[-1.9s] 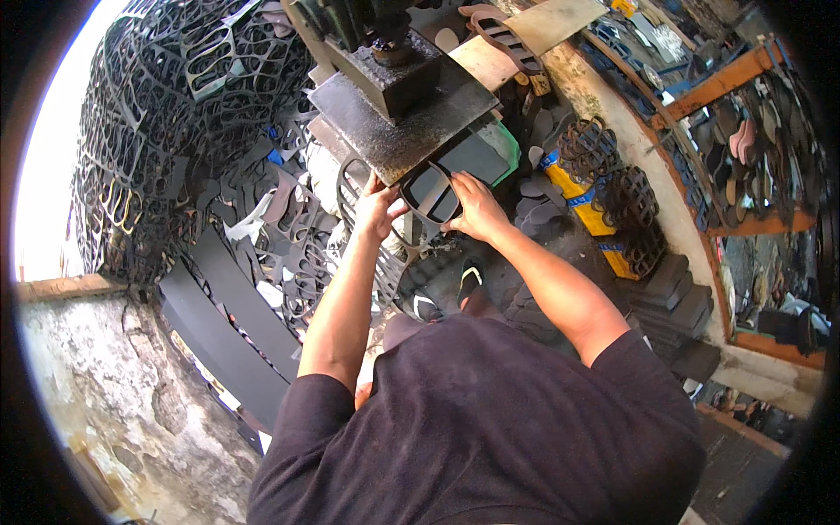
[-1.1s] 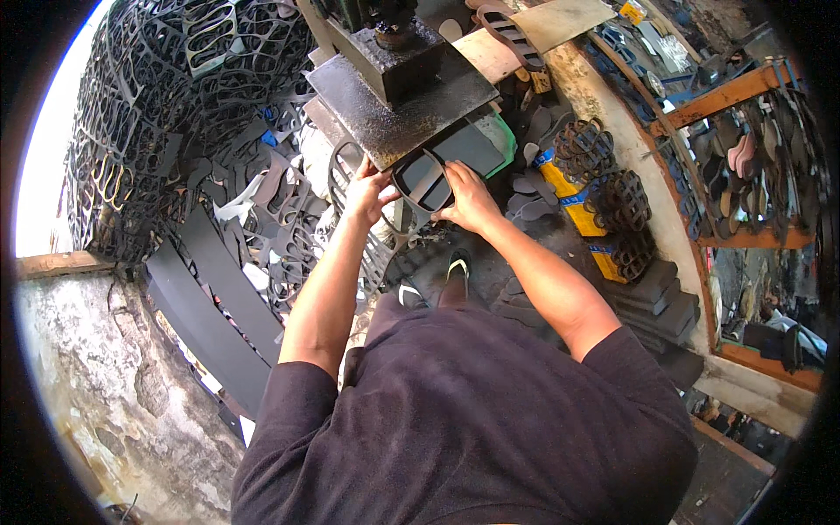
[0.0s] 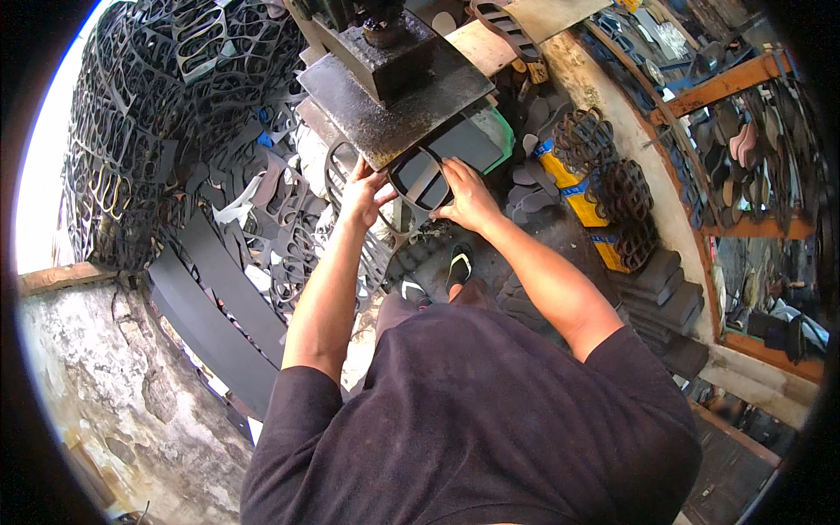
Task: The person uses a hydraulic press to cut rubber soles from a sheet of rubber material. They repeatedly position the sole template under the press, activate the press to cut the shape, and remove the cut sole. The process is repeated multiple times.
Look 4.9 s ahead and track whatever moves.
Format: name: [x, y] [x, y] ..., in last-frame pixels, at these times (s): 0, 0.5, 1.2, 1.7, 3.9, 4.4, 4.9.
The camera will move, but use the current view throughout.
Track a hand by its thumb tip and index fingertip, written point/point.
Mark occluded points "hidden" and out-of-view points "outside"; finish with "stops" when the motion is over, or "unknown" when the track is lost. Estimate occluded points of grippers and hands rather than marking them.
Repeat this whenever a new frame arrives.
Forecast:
perforated rubber sheet: [373, 218] [374, 226] [371, 225] [371, 211] [341, 181] stops
long metal press lever: hidden hidden hidden hidden [654, 98] [655, 84] [656, 71]
left hand: [383, 172]/[370, 148] [386, 171]/[371, 145] [386, 171]/[370, 146] [380, 169]/[376, 157] [471, 259]/[470, 223] [421, 147]/[412, 135] [380, 294]/[385, 271]
right hand: [437, 212]/[444, 163] [439, 210]/[446, 161] [441, 210]/[446, 162] [451, 201]/[454, 162] [687, 164]/[728, 172] unknown

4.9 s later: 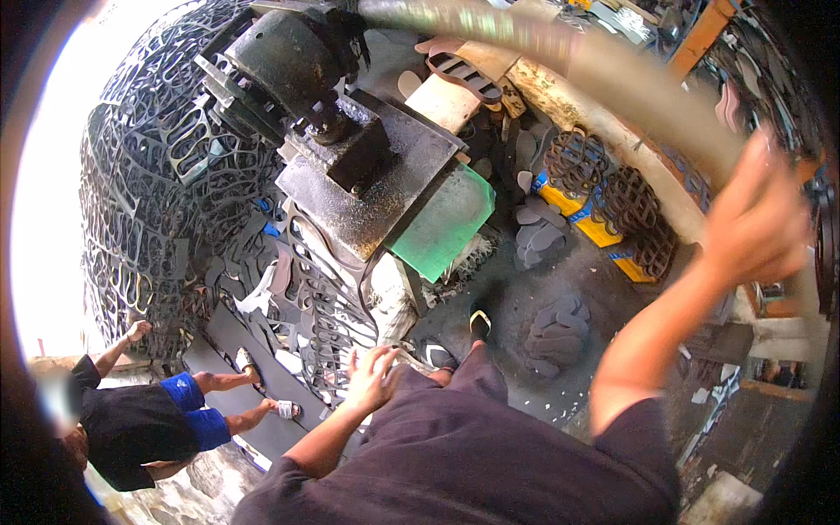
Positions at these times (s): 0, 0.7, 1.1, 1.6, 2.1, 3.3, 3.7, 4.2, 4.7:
sole-shaped metal cutting die: hidden [401, 253] [394, 271] [308, 315] [423, 210] [459, 247] [456, 251] [455, 247] [442, 217]
perforated rubber sheet: [335, 276] [335, 276] [345, 279] [365, 274] [333, 264] [333, 264] [401, 321] [405, 320] [377, 274]
left hand: [397, 369]/[396, 347] [405, 253]/[385, 246] [395, 270]/[365, 272] [295, 313]/[294, 300] [425, 264]/[380, 236] [468, 322]/[451, 288] [429, 243]/[417, 232] [428, 240]/[418, 228] [366, 284]/[366, 279]

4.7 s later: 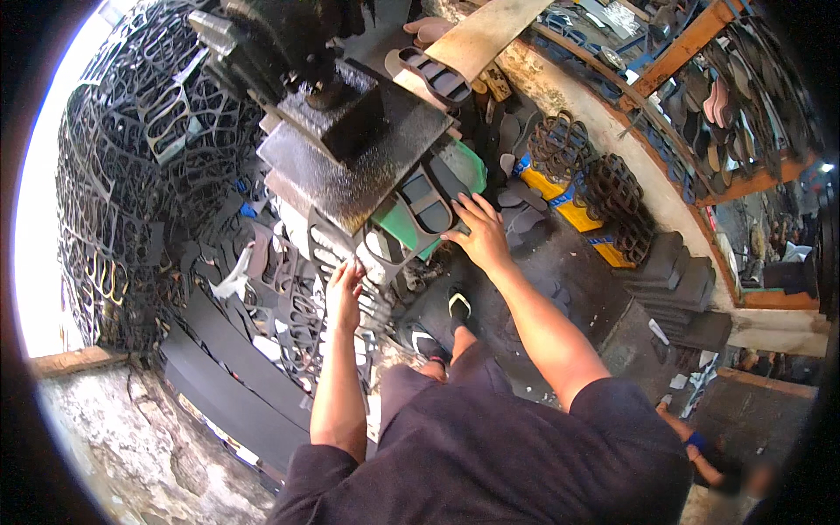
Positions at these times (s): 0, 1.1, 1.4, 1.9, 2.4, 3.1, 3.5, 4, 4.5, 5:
sole-shaped metal cutting die: [424, 197] hidden hidden [373, 219] [366, 323] outside outside [311, 303] [425, 326] [352, 318]
perforated rubber sheet: [361, 256] [395, 247] [395, 247] [395, 247] [397, 313] [352, 479] hidden hidden hidden hidden
long metal press lever: hidden [561, 72] [529, 146] hidden hidden outside stops
cut rubber sole: hidden hidden hidden hidden hidden hidden hidden [313, 308] [442, 313] hidden
left hand: [346, 269]/[346, 265] [606, 170]/[597, 155] [530, 218]/[535, 191] [394, 247]/[366, 240] [388, 307]/[354, 302] outside [339, 519]/outside [355, 325]/[281, 294] [419, 343]/[403, 302] [368, 308]/[313, 278]
right hand: [441, 237]/[451, 203] [559, 175]/[589, 159] [524, 204]/[566, 184] unknown

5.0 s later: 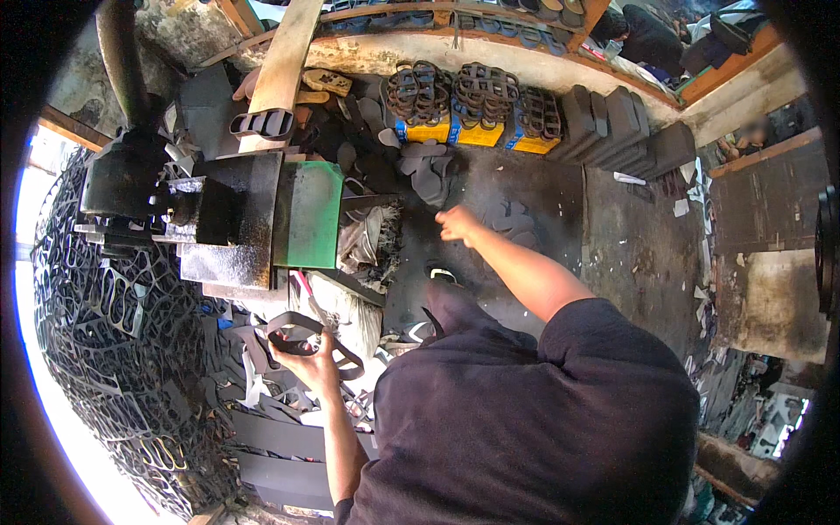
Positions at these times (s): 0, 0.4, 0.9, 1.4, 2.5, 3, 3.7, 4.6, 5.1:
sole-shaped metal cutting die: [315, 345] [302, 238] [272, 96] [266, 100] hidden hidden hidden hidden [265, 102]
long uncut rubber sheet: [282, 436] [282, 436] [282, 436] [282, 436] [282, 436] [336, 454] [280, 516] [328, 263] [382, 231]
left hand: [321, 331]/[269, 334] [317, 230]/[257, 250] [320, 377]/[308, 407] [484, 414]/[483, 443] [494, 436]/[492, 441] [516, 453]/[520, 454] [394, 489]/[385, 474] [350, 449]/[351, 442] [306, 477]/[300, 460]
right hand: [432, 220]/[440, 225] [362, 284]/[343, 227] [295, 122]/[306, 94] [286, 114]/[291, 106] [328, 355]/[326, 345] [337, 421]/[330, 409] [325, 508]/[320, 499] [426, 353]/[391, 307] [484, 107]/[475, 94]

